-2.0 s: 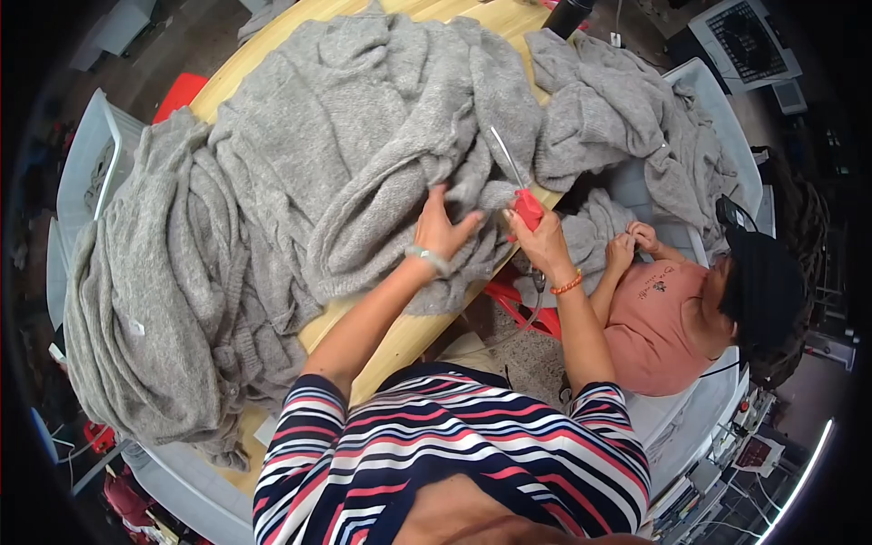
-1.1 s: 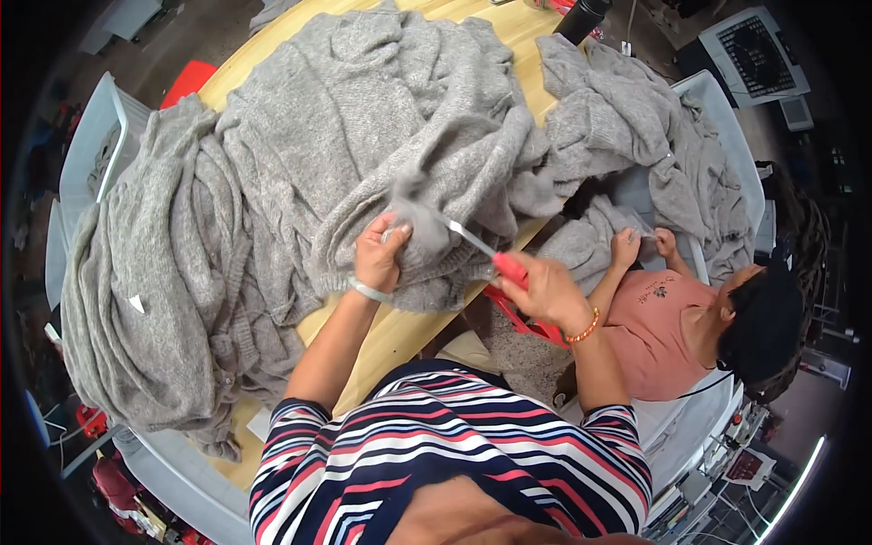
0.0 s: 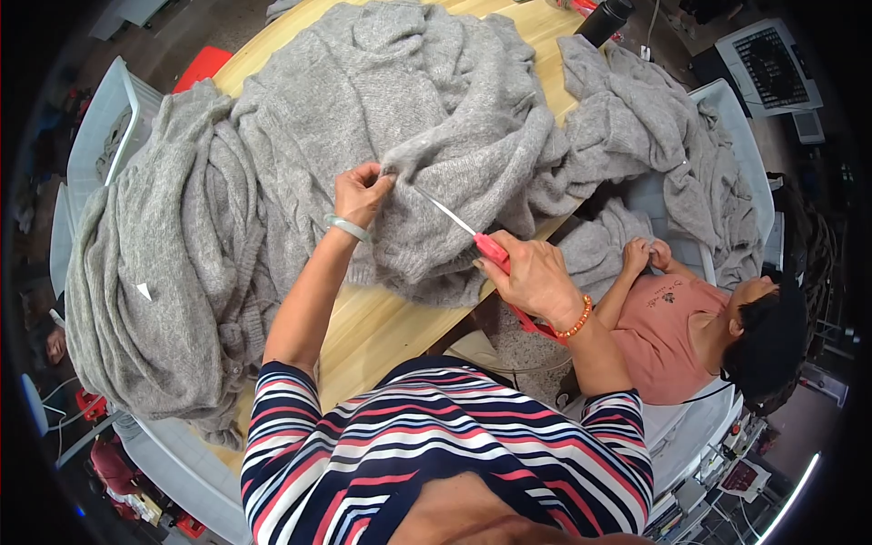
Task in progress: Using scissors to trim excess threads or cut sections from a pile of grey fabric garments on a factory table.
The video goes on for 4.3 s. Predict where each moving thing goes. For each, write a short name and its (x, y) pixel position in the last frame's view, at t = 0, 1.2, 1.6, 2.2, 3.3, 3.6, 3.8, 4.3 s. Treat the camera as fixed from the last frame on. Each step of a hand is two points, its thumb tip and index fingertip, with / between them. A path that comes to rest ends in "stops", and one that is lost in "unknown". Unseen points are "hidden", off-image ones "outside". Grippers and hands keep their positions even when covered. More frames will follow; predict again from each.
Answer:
red-handled tool with long metal tip: (484, 243) (495, 228) (522, 215) (490, 286) (676, 121) (699, 97) (645, 121) (563, 188)
grey knit sweater: (461, 184) (463, 191) (463, 184) (454, 193) (543, 219) (635, 115) (613, 109) (607, 121)
grey knit sweater: (313, 129) (313, 129) (313, 129) (313, 129) (313, 129) (313, 129) (313, 129) (383, 150)
left hand: (393, 177)/(391, 176) (407, 128)/(415, 135) (453, 129)/(453, 134) (410, 216)/(408, 221) (494, 323)/(495, 313) (564, 276)/(569, 267) (485, 259)/(490, 237) (421, 187)/(431, 181)
right hand: (483, 260)/(495, 249) (500, 245)/(512, 236) (520, 233)/(532, 221) (498, 301)/(509, 290) (553, 239)/(559, 205) (681, 90)/(686, 109) (633, 129)/(639, 144) (551, 205)/(551, 192)

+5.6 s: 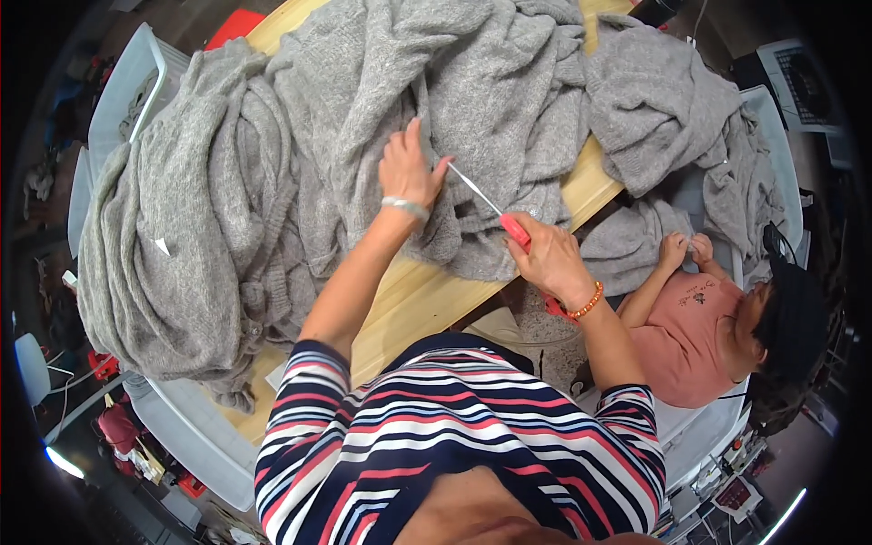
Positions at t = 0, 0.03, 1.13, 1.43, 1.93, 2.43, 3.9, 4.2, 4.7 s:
red-handled tool with long metal tip: (510, 223) (509, 222) (475, 270) (495, 206) (462, 274) (495, 230) (512, 207) (508, 220) (441, 190)
grey knit sweater: (381, 123) (377, 122) (371, 140) (365, 137) (370, 140) (356, 145) (288, 133) (291, 134) (316, 187)
left hand: (440, 158)/(414, 130) (437, 150)/(412, 124) (405, 207)/(390, 191) (422, 150)/(408, 132) (385, 217)/(384, 203) (303, 172)/(302, 167) (340, 250)/(331, 238) (346, 236)/(338, 223) (373, 326)/(392, 278)
right hand: (508, 241)/(510, 223) (508, 237)/(510, 220) (488, 283)/(494, 266) (499, 228)/(506, 217) (477, 286)/(482, 272) (499, 251)/(501, 235) (510, 226)/(516, 208) (506, 236)/(510, 217) (450, 210)/(448, 188)

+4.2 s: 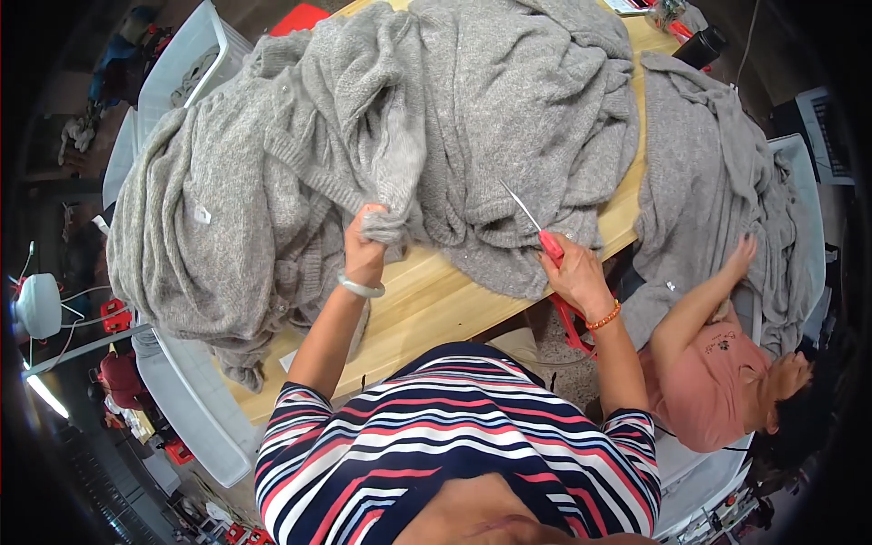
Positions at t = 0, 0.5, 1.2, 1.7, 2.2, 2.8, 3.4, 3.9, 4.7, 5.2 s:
red-handled tool with long metal tip: (546, 240) (489, 201) (505, 189) (553, 242) (520, 256) (531, 257) (520, 270) (510, 304) (508, 325) (547, 267)
grey knit sweater: (357, 123) (390, 165) (393, 146) (394, 137) (391, 138) (394, 135) (393, 134) (390, 148) (394, 154) (384, 135)
left hand: (392, 229)/(386, 215) (412, 308)/(436, 268) (448, 263)/(445, 234) (412, 209)/(413, 200) (431, 208)/(419, 185) (451, 209)/(451, 194) (451, 217)/(453, 208) (449, 235)/(454, 240) (442, 248)/(453, 247) (474, 186)/(463, 172)
right hand: (543, 255)/(549, 238) (495, 220)/(495, 200) (498, 210)/(500, 191) (547, 257)/(552, 238) (519, 273)/(521, 254) (528, 275)/(532, 256) (523, 288)/(530, 278) (516, 321)/(525, 310) (521, 333)/(531, 324) (549, 285)/(554, 270)

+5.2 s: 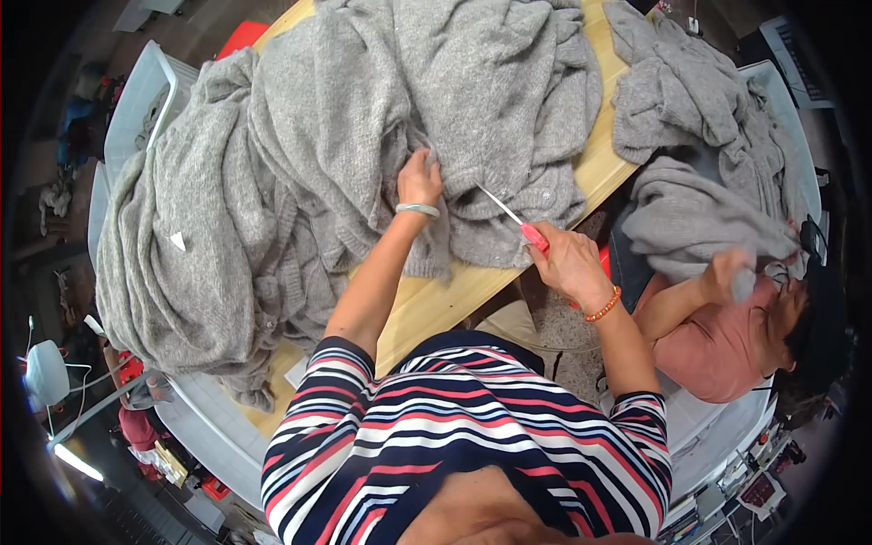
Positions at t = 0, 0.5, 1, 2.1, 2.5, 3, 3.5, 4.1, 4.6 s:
red-handled tool with long metal tip: (529, 232) (489, 239) (486, 246) (472, 255) (478, 254) (505, 242) stops
left hand: (441, 163)/(428, 151) (403, 192)/(409, 189) (408, 196)/(416, 193) (417, 199)/(423, 194) (422, 200)/(427, 195) (429, 215)/(427, 213) (423, 210)/(425, 209) (431, 220)/(434, 219) (412, 206)/(420, 213)
right hand: (534, 250)/(537, 233) (501, 255)/(511, 243) (497, 259)/(506, 247) (489, 267)/(498, 258) (489, 269)/(499, 258) (511, 257)/(519, 247) stops

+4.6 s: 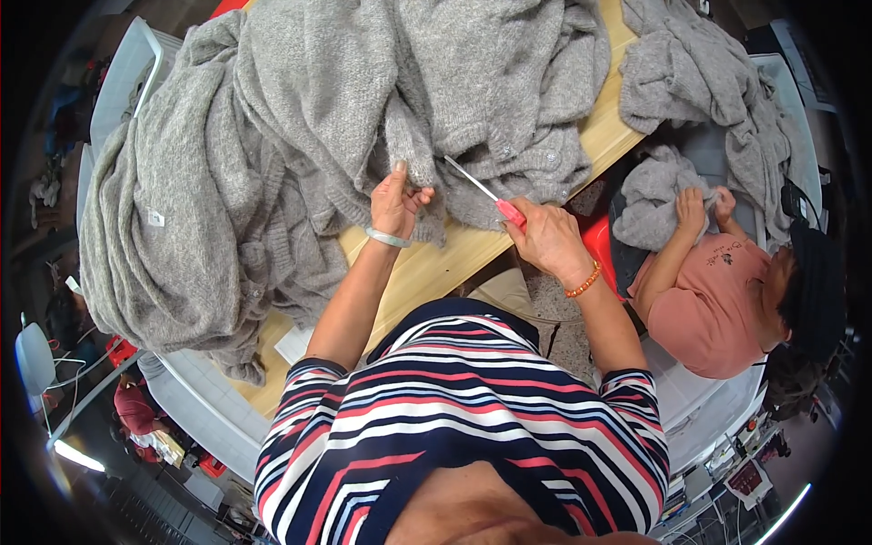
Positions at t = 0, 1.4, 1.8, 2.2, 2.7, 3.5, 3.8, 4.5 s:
red-handled tool with long metal tip: (504, 207) (489, 220) (486, 214) (516, 215) (511, 200) (468, 217) hidden hidden
grey knit sweater: (335, 102) (335, 102) (325, 100) (347, 75) (325, 88) (327, 88) (405, 61) (682, 51)
left hand: (405, 166)/(413, 174) (408, 167)/(421, 173) (404, 165)/(410, 175) (416, 149)/(434, 159) (354, 145)/(317, 116) (362, 182)/(356, 163) (453, 234)/(470, 199) (673, 172)/(722, 121)
right hand: (509, 223)/(514, 208) (493, 239)/(499, 223) (492, 230)/(496, 213) (508, 234)/(510, 215) (506, 214)/(509, 196) (475, 237)/(478, 219) (493, 220)/(496, 197) (727, 144)/(732, 135)

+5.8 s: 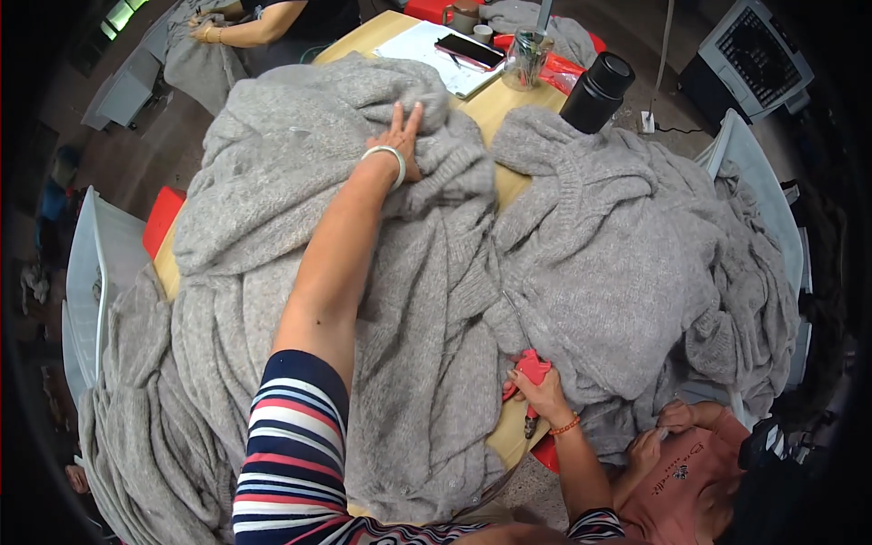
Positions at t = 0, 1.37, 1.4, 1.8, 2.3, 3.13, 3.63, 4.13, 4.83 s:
red-handled tool with long metal tip: (530, 365) (533, 412) (535, 416) (538, 431) (505, 452) (412, 543) outside outside (395, 538)
bundle of grey knit sweaters: (313, 157) (267, 419) (259, 431) (250, 486) (267, 456) (257, 511) (253, 502) (267, 472) (263, 482)
left hand: (414, 172)/(418, 103) (318, 517)/(319, 497) (323, 523)/(324, 498) (332, 336)/(352, 307) (270, 528)/(263, 508) (306, 476)/(304, 468) (295, 479)/(293, 469) (328, 466)/(316, 452) (303, 459)/(299, 456)
right hand: (513, 373)/(512, 371) (517, 424)/(512, 430) (519, 428)/(512, 432) (519, 449)/(516, 436) (488, 471)/(486, 450) outside outside outside outside/(414, 539)

